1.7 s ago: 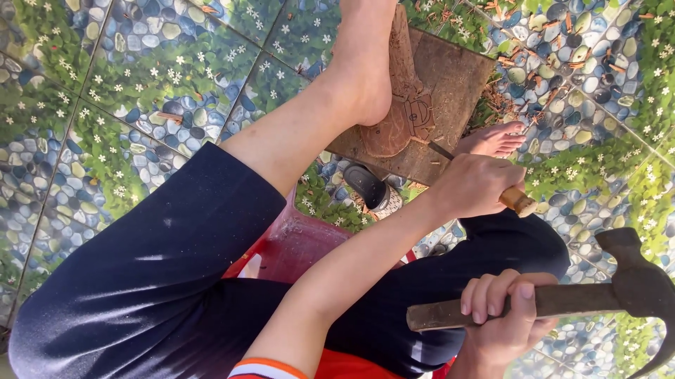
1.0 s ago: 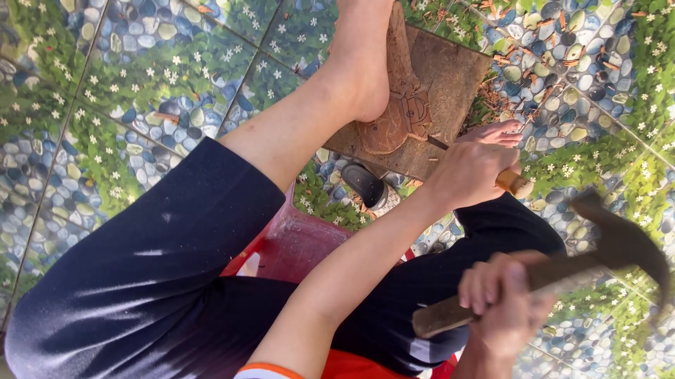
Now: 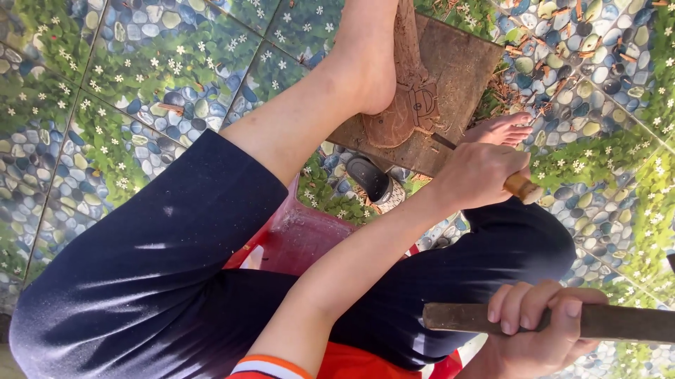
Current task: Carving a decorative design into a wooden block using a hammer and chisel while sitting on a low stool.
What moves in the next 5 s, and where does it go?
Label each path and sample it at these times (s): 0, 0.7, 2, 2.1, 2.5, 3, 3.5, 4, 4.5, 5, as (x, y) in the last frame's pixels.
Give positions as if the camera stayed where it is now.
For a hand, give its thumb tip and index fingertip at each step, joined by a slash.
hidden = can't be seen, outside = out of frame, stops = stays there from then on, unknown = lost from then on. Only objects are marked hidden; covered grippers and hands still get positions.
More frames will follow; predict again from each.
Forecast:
left hand: (523, 176)/(519, 170) (505, 166)/(505, 166) (521, 176)/(517, 175) (521, 177)/(518, 177) (517, 177)/(513, 173) (510, 176)/(508, 172) (512, 188)/(511, 182) (513, 184)/(508, 180) (509, 175)/(508, 171) (515, 197)/(506, 197)
right hand: (569, 296)/(551, 310) (512, 258)/(508, 267) (571, 314)/(561, 321) (574, 312)/(562, 320) (507, 267)/(492, 285) (520, 275)/(513, 301) (508, 277)/(496, 292) (510, 279)/(505, 289) (489, 259)/(491, 279) (527, 287)/(516, 303)

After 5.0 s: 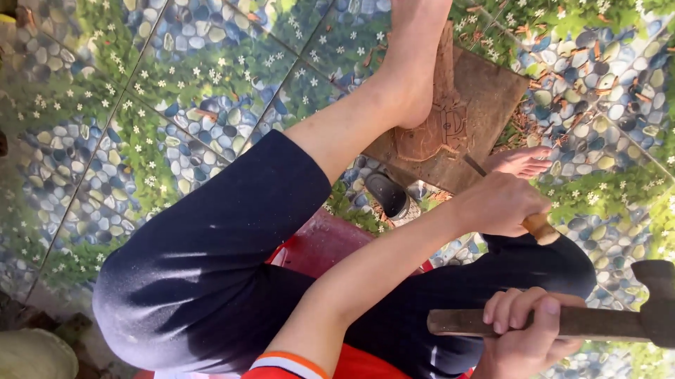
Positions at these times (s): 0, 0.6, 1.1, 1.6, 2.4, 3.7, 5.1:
left hand: (533, 215)/(524, 215) (532, 193)/(527, 193) (533, 208)/(529, 205) (523, 200)/(520, 196) (534, 197)/(529, 195) (532, 198)/(531, 191) (530, 185)/(530, 187)
right hand: (547, 294)/(535, 310) (522, 277)/(516, 300) (564, 313)/(539, 333) (558, 311)/(535, 337) (542, 303)/(525, 320) (558, 300)/(545, 312) (521, 275)/(514, 290)

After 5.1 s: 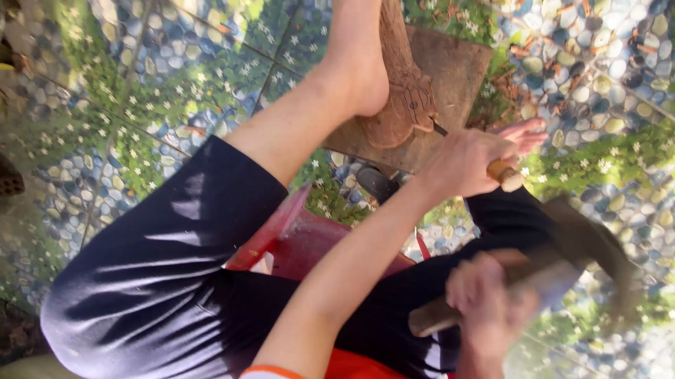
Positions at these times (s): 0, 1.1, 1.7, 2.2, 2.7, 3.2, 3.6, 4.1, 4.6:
left hand: (501, 163)/(499, 166) (512, 169)/(504, 172) (499, 174)/(493, 181) (504, 178)/(499, 179) (496, 172)/(495, 177) (491, 191)/(471, 202) (519, 180)/(487, 193) (528, 141)/(503, 165) (531, 142)/(507, 164)
right hand: (491, 261)/(487, 277) (531, 294)/(519, 307) (527, 286)/(517, 297) (480, 254)/(474, 276) (479, 262)/(486, 272) (600, 211)/(583, 229) (610, 178)/(602, 190) (604, 174)/(592, 189) (604, 169)/(589, 185)

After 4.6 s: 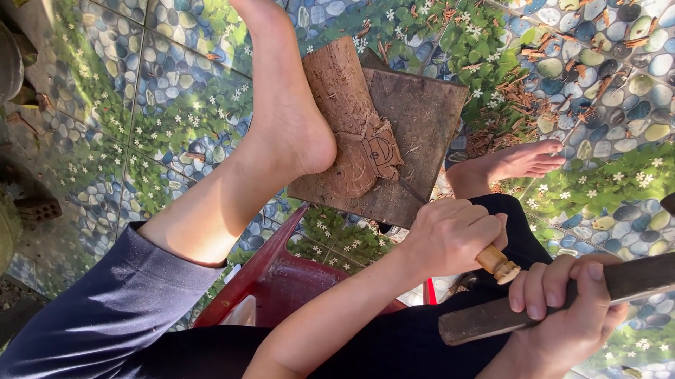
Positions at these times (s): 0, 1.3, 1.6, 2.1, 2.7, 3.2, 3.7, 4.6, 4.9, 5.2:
left hand: (505, 218)/(477, 241) (499, 233)/(486, 230) (507, 225)/(497, 237) (505, 220)/(489, 224) (541, 226)/(530, 221) (512, 205)/(503, 209) (510, 258)/(491, 256) (487, 238)/(468, 259) (496, 247)/(472, 263) (485, 229)/(459, 251)
right hand: (588, 265)/(570, 282) (476, 329)/(477, 359) outside outside outside (476, 344)/(474, 363) (609, 275)/(588, 284) (592, 261)/(579, 276) stops

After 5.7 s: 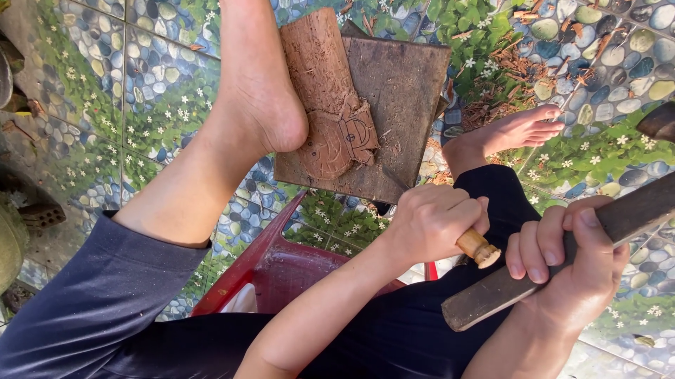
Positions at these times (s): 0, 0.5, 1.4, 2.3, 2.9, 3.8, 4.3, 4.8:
left hand: (484, 200)/(461, 227) (464, 196)/(456, 219) (470, 191)/(462, 204) (474, 226)/(462, 238) (479, 222)/(459, 220) (460, 189)/(455, 203) (474, 217)/(463, 236) (460, 198)/(462, 208)
right hand: (579, 215)/(564, 231) (567, 209)/(554, 227) outside outside (490, 355)/(485, 360) outside outside (583, 174)/(570, 196)

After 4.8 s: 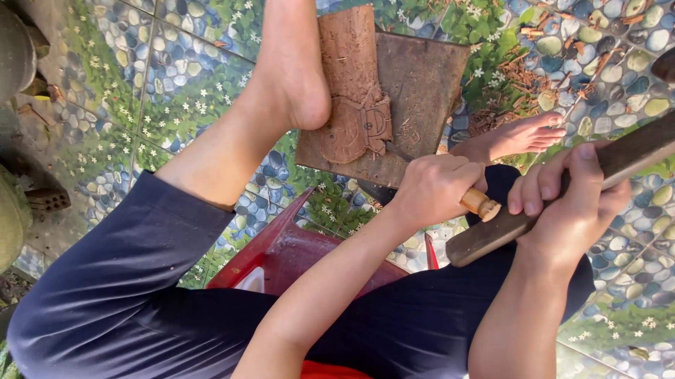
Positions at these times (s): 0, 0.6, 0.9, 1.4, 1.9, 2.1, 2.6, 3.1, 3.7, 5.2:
left hand: (469, 182)/(471, 189) (475, 165)/(461, 182) (476, 183)/(475, 182) (478, 191)/(467, 192) (479, 185)/(475, 183) (488, 178)/(480, 176) (409, 153)/(417, 140) (387, 132)/(392, 127) (382, 132)/(393, 140) (396, 123)/(396, 114)
right hand: (583, 148)/(572, 167) (605, 165)/(595, 180) (599, 161)/(590, 179) (598, 162)/(590, 177) (597, 159)/(589, 171) (597, 160)/(588, 176) (582, 161)/(573, 186) (577, 159)/(565, 180) (586, 161)/(574, 180) (601, 162)/(589, 180)

